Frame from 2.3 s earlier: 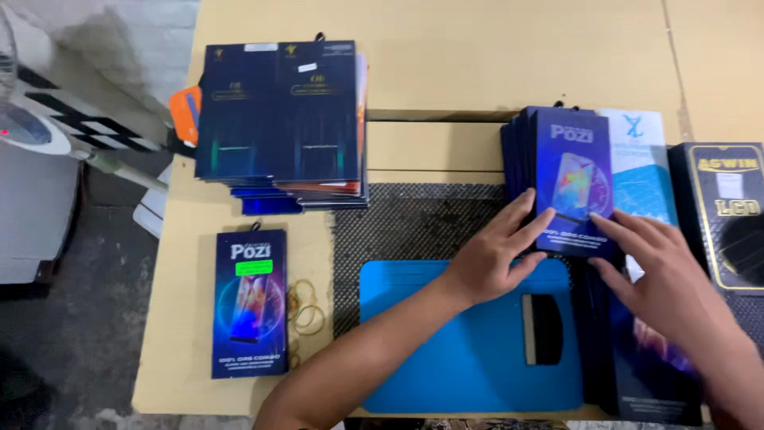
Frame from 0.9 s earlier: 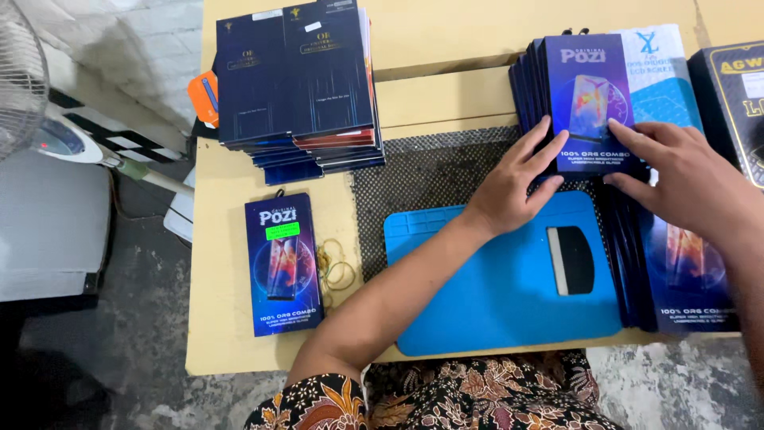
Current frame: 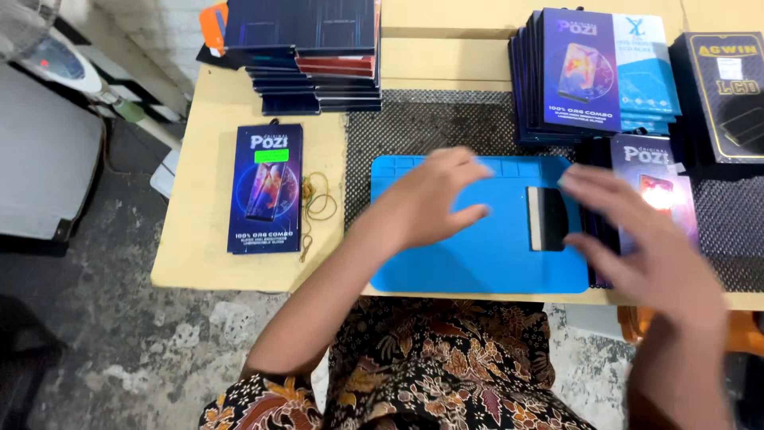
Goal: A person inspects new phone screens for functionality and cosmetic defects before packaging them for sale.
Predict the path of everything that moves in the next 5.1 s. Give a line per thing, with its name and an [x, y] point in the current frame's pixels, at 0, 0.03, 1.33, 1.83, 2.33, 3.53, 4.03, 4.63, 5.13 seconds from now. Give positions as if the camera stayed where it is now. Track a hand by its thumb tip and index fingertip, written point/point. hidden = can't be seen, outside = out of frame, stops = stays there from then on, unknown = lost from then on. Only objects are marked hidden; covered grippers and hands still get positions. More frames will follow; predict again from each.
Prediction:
Pozi box with green sticker: [266, 189] [266, 189] [440, 191] [454, 200] [448, 206] [462, 213] [457, 207] stops
left hand: [485, 207]/[490, 173] [469, 217]/[472, 180] [444, 265]/[424, 199] [454, 286]/[440, 212] [437, 277]/[435, 223] [439, 271]/[424, 230] [441, 274]/[434, 247] [441, 278]/[440, 243] [441, 279]/[444, 234]
right hand: [567, 240]/[558, 182] [556, 252]/[544, 201] [479, 260]/[476, 214] [470, 264]/[484, 204] [458, 282]/[480, 207] [510, 232]/[501, 243] [471, 177]/[476, 125] [456, 187]/[463, 163] [464, 179]/[468, 167]

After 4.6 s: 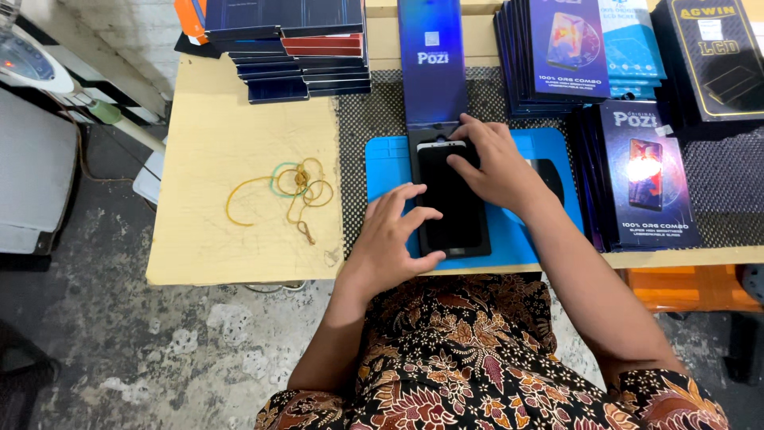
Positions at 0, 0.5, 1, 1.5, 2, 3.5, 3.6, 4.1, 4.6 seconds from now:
black foam sheet: [451, 197] [451, 197] [453, 198] [481, 158] [507, 189] [505, 192] [505, 193] [499, 195] [496, 199]
left hand: [442, 253]/[439, 219] [442, 254]/[442, 209] [443, 256]/[442, 208] [441, 260]/[433, 199] [448, 265]/[431, 239] [440, 258]/[414, 251] [441, 259]/[415, 251] [442, 258]/[418, 249] [443, 258]/[425, 242]
right hand: [450, 163]/[455, 139] [457, 155]/[460, 142] [452, 150]/[460, 150] [507, 141]/[522, 89] [533, 175]/[517, 164] [513, 185]/[510, 159] [507, 188]/[505, 163] [507, 186]/[502, 168] [506, 186]/[500, 179]

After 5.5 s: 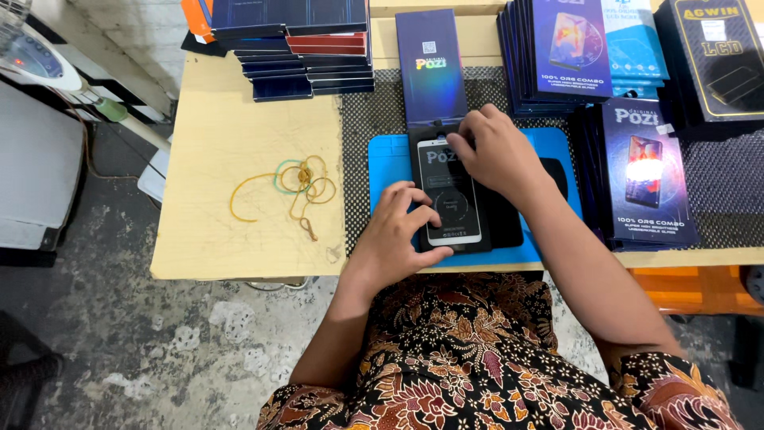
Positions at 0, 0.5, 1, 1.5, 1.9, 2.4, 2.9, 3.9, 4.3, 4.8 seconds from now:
white-framed phone screen: [449, 191] [450, 192] [451, 192] [452, 187] [457, 179] [484, 168] [473, 172] [455, 166] [448, 164] [464, 206]
clear Pozi-printed protective film: [449, 191] [450, 192] [451, 192] [452, 187] [457, 179] [484, 168] [473, 172] [460, 175] [472, 233] [482, 225]
left hand: [448, 251]/[434, 227] [448, 253]/[439, 217] [452, 253]/[442, 213] [455, 254]/[439, 184] [454, 249]/[420, 168] [458, 244]/[452, 199] [454, 239]/[455, 231] [447, 235]/[441, 200] [447, 238]/[436, 200] [422, 249]/[442, 217]
right hand: [453, 140]/[464, 139] [455, 133]/[469, 137] [454, 137]/[467, 139] [455, 121]/[472, 133] [465, 124]/[456, 113] [512, 97]/[499, 93] [509, 104]/[495, 102] [459, 165]/[465, 166] [499, 277]/[503, 276] [547, 209]/[552, 212]

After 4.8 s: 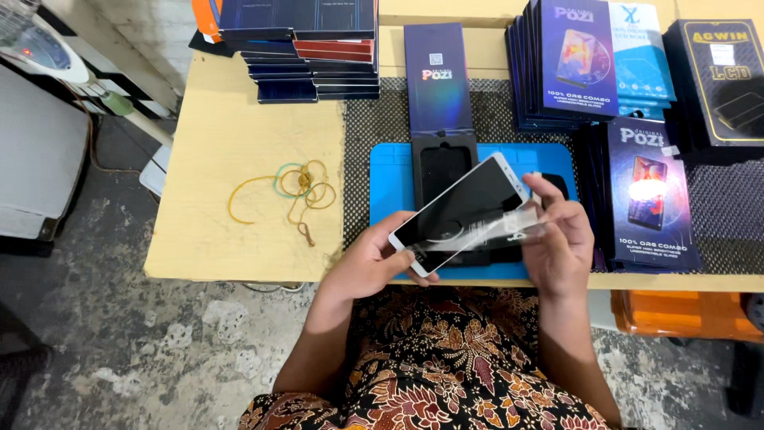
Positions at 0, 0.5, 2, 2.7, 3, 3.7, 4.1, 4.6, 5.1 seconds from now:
white-framed phone screen: [460, 215] [470, 204] [464, 198] [464, 200] [466, 201] [466, 201] [463, 206] [471, 220] [470, 230]
clear Pozi-printed protective film: [477, 235] [473, 240] [468, 241] [467, 247] [468, 248] [466, 248] [468, 248] [473, 238] [470, 231]
left hand: [415, 256]/[437, 225] [414, 239]/[412, 200] [399, 227]/[393, 193] [402, 229]/[396, 194] [399, 229]/[393, 193] [399, 229]/[394, 193] [405, 235]/[392, 184] [410, 238]/[413, 197] [404, 232]/[412, 202]
right hand: [544, 222]/[549, 226] [549, 238]/[553, 242] [543, 244]/[546, 248] [543, 249]/[544, 252] [542, 253]/[542, 256] [543, 253]/[543, 256] [542, 248]/[546, 252] [547, 240]/[553, 243] [549, 242]/[557, 237]

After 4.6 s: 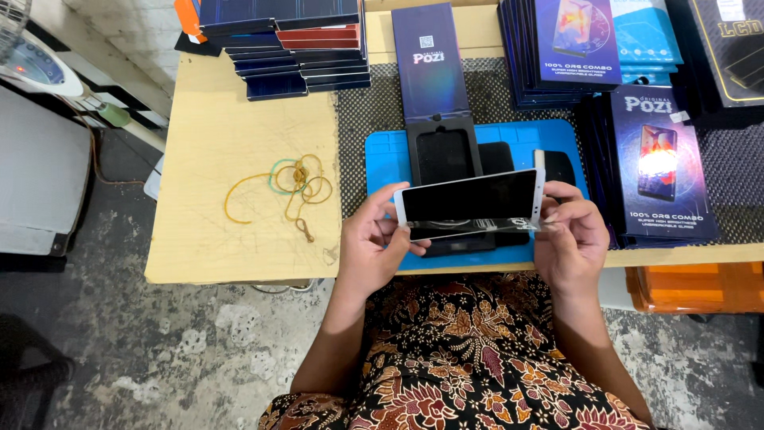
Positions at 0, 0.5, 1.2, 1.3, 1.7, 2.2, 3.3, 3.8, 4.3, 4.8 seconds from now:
white-framed phone screen: [469, 205] [469, 216] [458, 227] [457, 227] [465, 222] [474, 224] [471, 224] [470, 224] [470, 224] [477, 228]
clear Pozi-printed protective film: [473, 225] [469, 217] [458, 227] [457, 227] [465, 222] [474, 222] [472, 218] [471, 217] [471, 217] [476, 224]
left hand: [407, 228]/[406, 186] [401, 222]/[407, 190] [387, 216]/[396, 186] [386, 217]/[395, 189] [398, 220]/[403, 188] [407, 216]/[413, 198] stops
right hand: [550, 221]/[557, 224] [553, 222]/[560, 218] [534, 236]/[537, 232] [532, 238]/[536, 235] [542, 221]/[541, 224] [549, 209]/[549, 215] [546, 205]/[549, 205] [546, 206]/[551, 205] [545, 204]/[549, 204] [553, 212]/[557, 217]

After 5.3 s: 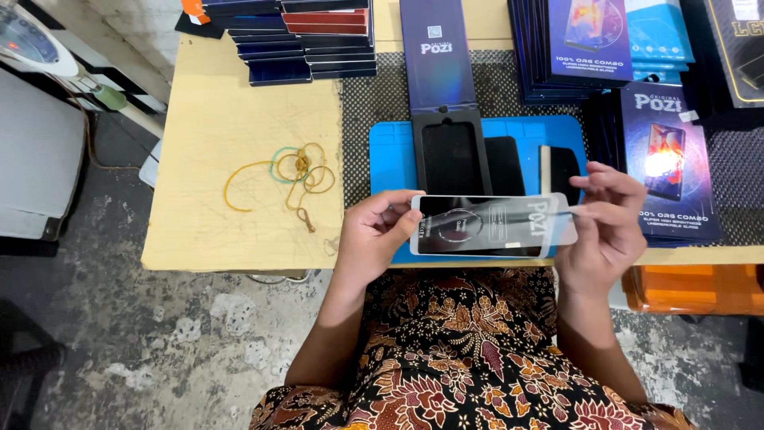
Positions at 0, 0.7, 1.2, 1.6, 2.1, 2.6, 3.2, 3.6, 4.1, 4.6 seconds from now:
white-framed phone screen: [487, 226] [469, 218] [467, 208] [460, 206] [455, 177] [475, 140] [508, 158] [502, 164] [492, 158] [484, 155]
clear Pozi-printed protective film: [489, 225] [469, 218] [467, 208] [460, 206] [455, 177] [475, 140] [508, 158] [502, 164] hidden hidden
left hand: [418, 213]/[423, 195] [412, 210]/[414, 192] [409, 204]/[412, 184] [400, 204]/[402, 183] [385, 194]/[384, 173] [436, 202]/[416, 167] [478, 227]/[460, 172] [485, 229]/[476, 177] [473, 225]/[482, 178] [440, 202]/[456, 166]
right hand: [578, 206]/[576, 211] [611, 256]/[617, 264] [446, 304]/[426, 228] [532, 255]/[531, 190] [555, 234]/[552, 210] [527, 218]/[509, 214] [507, 217]/[502, 197] [507, 220]/[504, 198] [489, 237]/[490, 200] [500, 232]/[493, 200]

